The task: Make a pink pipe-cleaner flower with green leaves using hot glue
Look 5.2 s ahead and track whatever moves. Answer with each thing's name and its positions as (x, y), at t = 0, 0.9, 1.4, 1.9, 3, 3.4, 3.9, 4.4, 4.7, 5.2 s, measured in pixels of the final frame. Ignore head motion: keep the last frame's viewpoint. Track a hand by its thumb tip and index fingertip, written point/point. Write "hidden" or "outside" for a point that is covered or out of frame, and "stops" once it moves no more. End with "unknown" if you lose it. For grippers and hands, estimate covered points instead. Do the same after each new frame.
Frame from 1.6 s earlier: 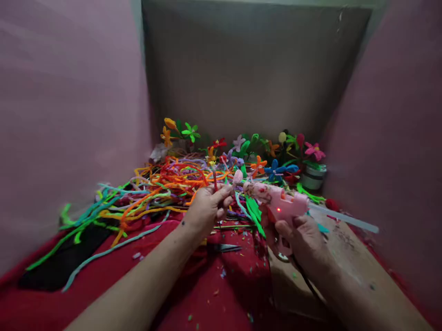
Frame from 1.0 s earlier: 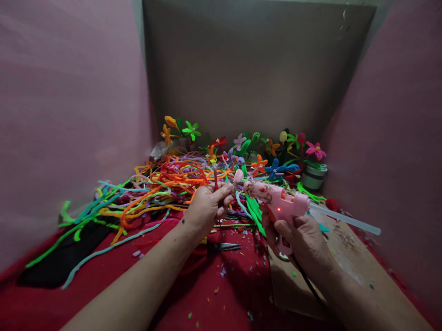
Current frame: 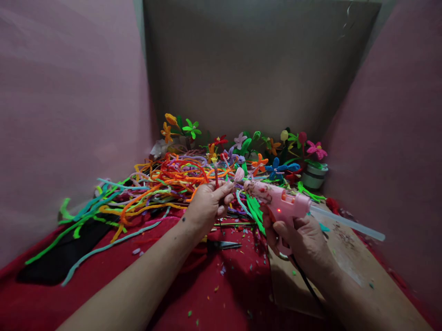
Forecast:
pink hot glue gun: (284, 204) (284, 205) (284, 205) (281, 208) (284, 206) (284, 207) (279, 209) (324, 235) (343, 246) (361, 252)
pink pipe-cleaner petal: (239, 176) (238, 175) (238, 176) (238, 176) (239, 176) (237, 175) (240, 177) (238, 175) (246, 176) (248, 178)
left hand: (237, 184)/(230, 194) (235, 184)/(230, 193) (235, 184)/(231, 193) (236, 184)/(231, 193) (234, 185)/(230, 194) (234, 185)/(230, 193) (237, 185)/(231, 193) (237, 184)/(234, 191) (242, 186)/(240, 193) (242, 189)/(237, 196)
right hand: (272, 222)/(267, 225) (271, 220)/(270, 233) (270, 222)/(267, 224) (267, 223)/(261, 213) (269, 224)/(268, 225) (268, 226)/(264, 212) (264, 224)/(260, 211) unknown

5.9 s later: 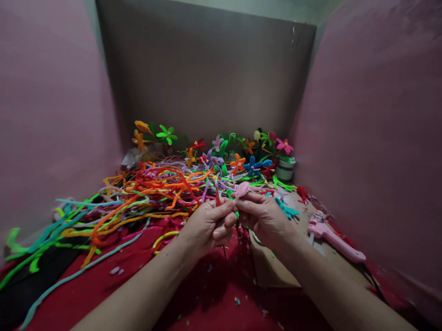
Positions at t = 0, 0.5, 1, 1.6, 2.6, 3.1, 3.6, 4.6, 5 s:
thin stem with yellow tip: (220, 208) (221, 195) (234, 198) (235, 202) (237, 205) stops
pink pipe-cleaner petal: (242, 190) (252, 184) (252, 184) (252, 187) (253, 188) (254, 191) (255, 195) (252, 199) (248, 197)
left hand: (233, 201)/(232, 210) (222, 191)/(230, 196) (235, 201)/(236, 205) (236, 203)/(237, 211) (238, 206)/(238, 213) (239, 208)/(238, 215) (241, 209)/(239, 220) (240, 213)/(238, 224) (244, 211)/(244, 217)
right hand: (237, 203)/(236, 202) (246, 195)/(247, 196) (246, 196)/(246, 197) (243, 199)/(243, 200) (242, 201)/(242, 203) (241, 202)/(243, 203) (241, 203)/(245, 207) (241, 206)/(241, 208) (243, 203)/(238, 206)

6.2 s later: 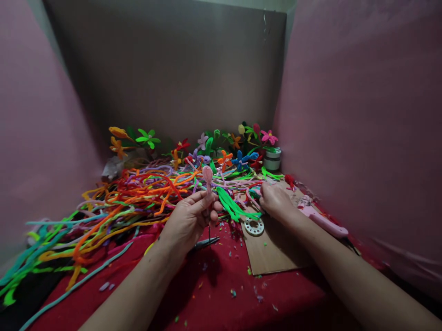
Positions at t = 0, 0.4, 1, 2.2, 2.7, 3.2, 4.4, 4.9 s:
pink hot glue gun: (317, 217) (317, 217) (317, 217) (311, 214) (309, 213) hidden (257, 195) (254, 196)
thin stem with yellow tip: (209, 217) (210, 218) (230, 229) (221, 224) (220, 224) (218, 222) (201, 220) (201, 220)
pink pipe-cleaner petal: (207, 176) (205, 176) (225, 193) (215, 184) (215, 184) (212, 182) (178, 169) (181, 169)
pink pipe-cleaner petal: hidden (265, 176) (244, 187) (233, 186) (232, 187) (230, 185) (202, 171) (204, 172)
left hand: (216, 196)/(216, 198) (214, 196)/(214, 200) (234, 212)/(239, 218) (223, 203)/(224, 213) (223, 205)/(223, 213) (221, 203)/(220, 209) (197, 189)/(193, 195) (199, 190)/(197, 195)
right hand: (261, 195)/(262, 193) (266, 180)/(267, 184) (241, 204)/(244, 202) (318, 222)/(318, 215) (317, 220)/(313, 209) unknown

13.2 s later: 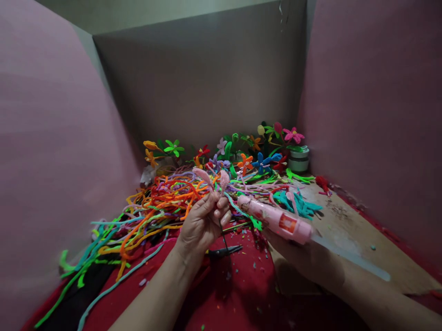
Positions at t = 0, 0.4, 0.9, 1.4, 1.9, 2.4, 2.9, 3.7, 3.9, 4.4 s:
pink hot glue gun: (282, 222) (358, 226) (362, 228) (381, 237) stops
thin stem with yellow tip: (222, 229) (223, 228) (225, 228) (229, 237) (234, 242) (235, 228) (234, 232) (231, 229) (230, 230) (234, 231)
pink pipe-cleaner petal: (203, 176) (204, 173) (205, 174) (210, 179) (219, 185) (221, 187) (223, 193) (225, 201) (230, 198) (227, 198)
pink pipe-cleaner petal: (224, 179) (226, 178) (228, 179) (234, 184) (243, 192) (263, 175) (249, 181) (247, 189) stops
left hand: (219, 197)/(217, 201) (220, 197)/(218, 200) (222, 198)/(220, 201) (228, 206)/(225, 210) (231, 212)/(235, 217) (234, 207)/(238, 213) (235, 214)/(237, 220) (237, 217)/(231, 221) (238, 217)/(233, 221) (239, 215)/(235, 219)
right hand: (267, 230)/(257, 218) (359, 234)/(350, 217) (371, 234)/(359, 222) (295, 223)/(283, 222) (241, 214)/(235, 215) (255, 195)/(257, 194) (250, 201)/(247, 204) (243, 207)/(243, 211) (240, 212)/(242, 216) (238, 213)/(240, 219)

